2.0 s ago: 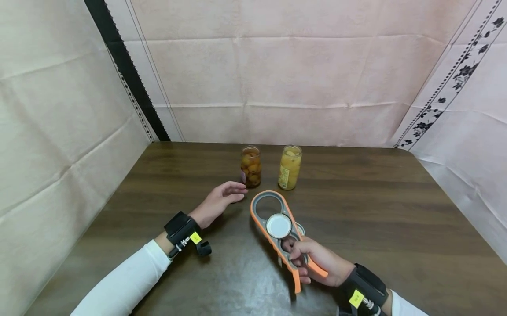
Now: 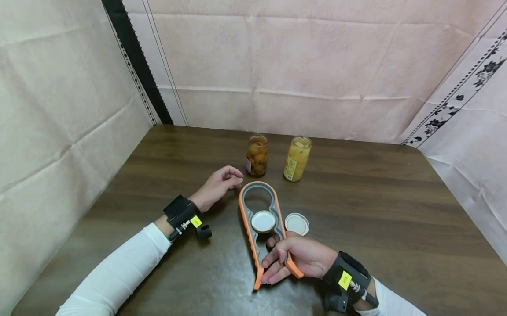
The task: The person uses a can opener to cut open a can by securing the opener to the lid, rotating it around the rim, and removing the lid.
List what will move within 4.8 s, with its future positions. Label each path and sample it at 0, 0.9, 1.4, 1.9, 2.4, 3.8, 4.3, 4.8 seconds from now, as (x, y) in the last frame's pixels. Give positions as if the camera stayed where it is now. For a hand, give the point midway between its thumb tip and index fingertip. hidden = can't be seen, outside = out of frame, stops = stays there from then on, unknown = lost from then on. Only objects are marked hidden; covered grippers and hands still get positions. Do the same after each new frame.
orange and gray jar opener: (265, 232) (273, 225) (286, 210) (285, 196) (288, 200) (335, 186) (340, 187) (343, 187)
right hand: (274, 256) (279, 250) (293, 230) (303, 220) (307, 212) (353, 196) stops

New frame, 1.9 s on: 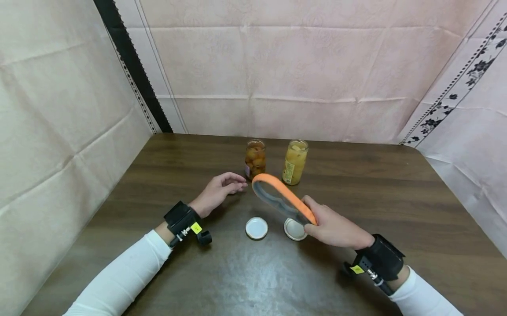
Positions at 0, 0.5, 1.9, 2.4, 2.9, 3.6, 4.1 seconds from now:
orange and gray jar opener: (284, 198) (286, 203) (333, 188) (339, 189) (341, 188) (342, 189) (344, 192)
right hand: (302, 222) (306, 214) (351, 197) stops

